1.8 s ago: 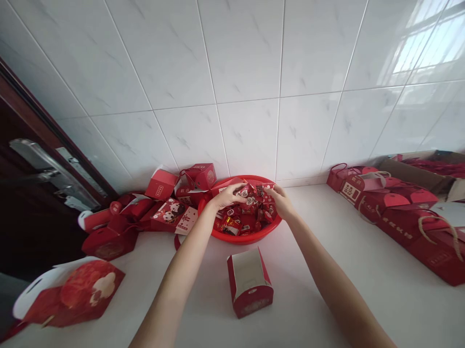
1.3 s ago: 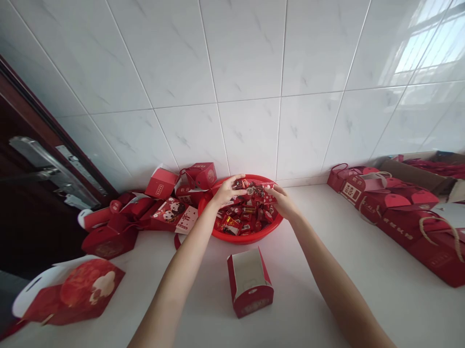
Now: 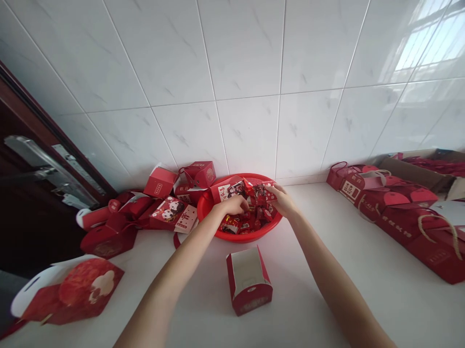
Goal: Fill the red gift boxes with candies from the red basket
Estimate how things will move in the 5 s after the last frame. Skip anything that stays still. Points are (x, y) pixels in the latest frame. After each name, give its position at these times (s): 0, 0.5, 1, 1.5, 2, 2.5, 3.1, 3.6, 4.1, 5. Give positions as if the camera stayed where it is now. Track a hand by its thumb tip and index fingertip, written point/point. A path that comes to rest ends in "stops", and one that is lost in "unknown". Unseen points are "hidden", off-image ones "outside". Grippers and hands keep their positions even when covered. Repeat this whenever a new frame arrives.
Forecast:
small red gift box with folding flaps: (248, 281) (248, 281) (248, 281) (248, 282) (248, 281) (247, 282) (250, 287) (259, 285) (275, 277) (338, 195)
handful of red candy packets, one polka-dotted: (268, 191) (267, 192) (259, 204) (239, 241) (243, 253) (245, 275) hidden hidden hidden hidden
small red wrapped candy: hidden (248, 203) (246, 275) (246, 275) (246, 275) hidden hidden hidden hidden hidden
left hand: (241, 214)/(248, 213) (248, 211)/(249, 210) (244, 251)/(248, 246) (225, 261)/(230, 259) (223, 264)/(236, 256) (224, 266)/(241, 246) (253, 256)/(249, 255) (261, 252)/(251, 260) (267, 258)/(272, 259) (283, 287)/(292, 274)
right hand: (263, 184)/(263, 186) (263, 184)/(263, 187) (256, 206)/(249, 206) (232, 245)/(245, 250) (239, 245)/(254, 250) (244, 242)/(240, 246) (253, 292)/(259, 289) (275, 275)/(282, 279) (273, 286)/(273, 261) (324, 191)/(346, 184)

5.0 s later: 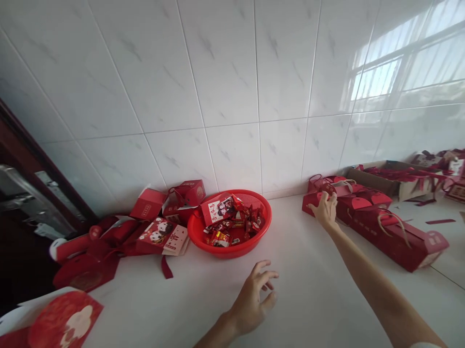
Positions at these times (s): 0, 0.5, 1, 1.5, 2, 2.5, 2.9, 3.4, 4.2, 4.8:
small red gift box with folding flaps: (313, 204) (308, 198) (304, 192) stops
red gift box with red cord handles: (187, 196) (187, 196) (187, 196) (187, 196) (185, 196) (178, 201) (222, 245) (230, 257) (236, 291) (241, 295)
left hand: (274, 298)/(281, 283) (248, 309)/(251, 303) (219, 298)/(225, 293) (179, 213)/(183, 204) (186, 210)/(184, 200) (169, 197)/(165, 191) (200, 219)/(203, 212) (207, 252)/(223, 224) (210, 291)/(225, 258) (215, 249)/(222, 248)

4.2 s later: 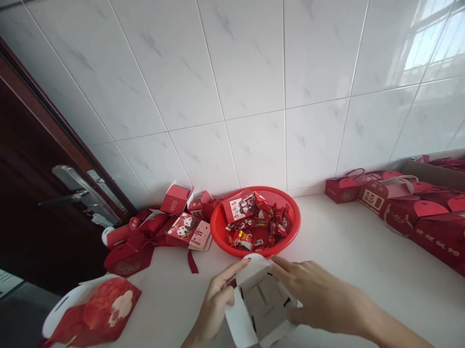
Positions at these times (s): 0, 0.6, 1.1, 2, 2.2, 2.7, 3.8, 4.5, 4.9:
handful of red and white candy packets: hidden hidden hidden (263, 211) (267, 209) (274, 208) (275, 209) (275, 206) (274, 204)
left hand: (234, 297)/(249, 261) (238, 253)/(245, 251) (245, 229)/(253, 222) (262, 215)/(265, 216) (263, 219)/(266, 219) (255, 228)/(262, 226) (255, 251)/(262, 248) (259, 212)/(265, 201) (267, 205)/(265, 188)
right hand: (295, 310)/(276, 289) (274, 285)/(267, 258) (260, 220)/(259, 220) (261, 214)/(263, 213) (263, 208)/(264, 210) (269, 201)/(272, 204) (271, 202)/(275, 204) (271, 202)/(273, 206) (272, 200)/(277, 200)

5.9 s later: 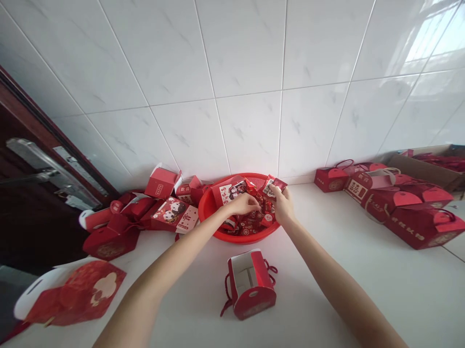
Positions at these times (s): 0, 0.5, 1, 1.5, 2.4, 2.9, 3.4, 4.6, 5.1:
handful of red and white candy packets: (274, 188) (273, 188) (272, 189) (271, 189) (278, 188) (283, 189) (285, 188) (284, 187) (278, 186)
small red wrapped candy: hidden hidden hidden hidden hidden hidden hidden (257, 192) (250, 185)
left hand: (259, 209)/(258, 212) (250, 217)/(257, 210) (239, 202)/(249, 194) (257, 217)/(266, 220) (271, 213)/(269, 210) (261, 205)/(270, 210) (270, 218)/(275, 205) (258, 196)/(263, 194) (257, 186)/(258, 179)
right hand: (270, 183)/(272, 185) (269, 184)/(270, 186) (265, 185)/(268, 188) (266, 186)/(268, 188) (273, 185)/(276, 187) (282, 183)/(284, 184) (284, 182)/(287, 182) (282, 181)/(284, 184) (275, 181)/(276, 182)

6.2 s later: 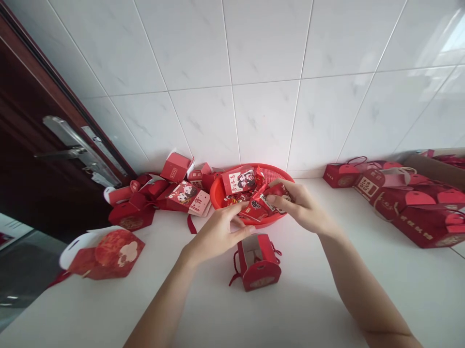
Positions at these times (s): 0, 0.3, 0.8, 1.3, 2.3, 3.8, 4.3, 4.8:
red gift box with red cord handles: (259, 263) (259, 263) (258, 256) (256, 251) (257, 253) (261, 258) (263, 266) (268, 278)
handful of red and white candy packets: (266, 203) (263, 207) (244, 231) (254, 239) (258, 238) hidden hidden hidden
left hand: (255, 228)/(254, 207) (250, 241)/(244, 250) (242, 253)/(249, 239) (235, 259)/(248, 221) (236, 260)/(253, 222) (260, 242)/(257, 231) (264, 253)/(256, 243) (269, 270)/(258, 257)
right hand: (266, 198)/(270, 204) (264, 197)/(281, 206) (247, 224)/(265, 224) (258, 231)/(269, 233) (260, 233)/(261, 233) (286, 313)/(275, 298) (279, 260)/(272, 256) (279, 257)/(273, 252)

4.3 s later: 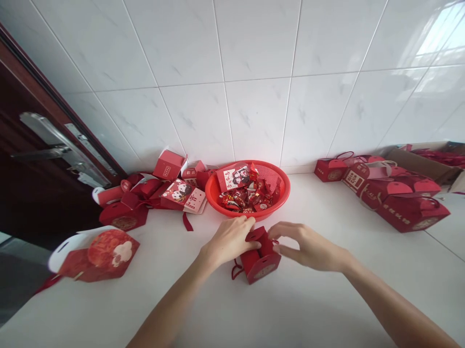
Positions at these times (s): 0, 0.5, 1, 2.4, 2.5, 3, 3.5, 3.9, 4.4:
red gift box with red cord handles: (259, 257) (264, 268) (265, 266) (269, 247) (270, 247) (278, 236) (307, 233) (339, 183) (340, 178)
left hand: (260, 244)/(252, 236) (265, 259)/(254, 249) (263, 258)/(258, 250) (248, 246)/(256, 231) (250, 244)/(261, 227) (261, 228)/(270, 198) (289, 254)/(291, 219) (286, 259)/(292, 240) (281, 264)/(289, 247)
right hand: (274, 249)/(267, 246) (274, 247)/(268, 244) (280, 247)/(281, 251) (284, 223)/(280, 221) (285, 222)/(281, 221) (283, 223)/(281, 218) (317, 195)/(310, 195) (347, 166)/(340, 166) (344, 158)/(343, 157)

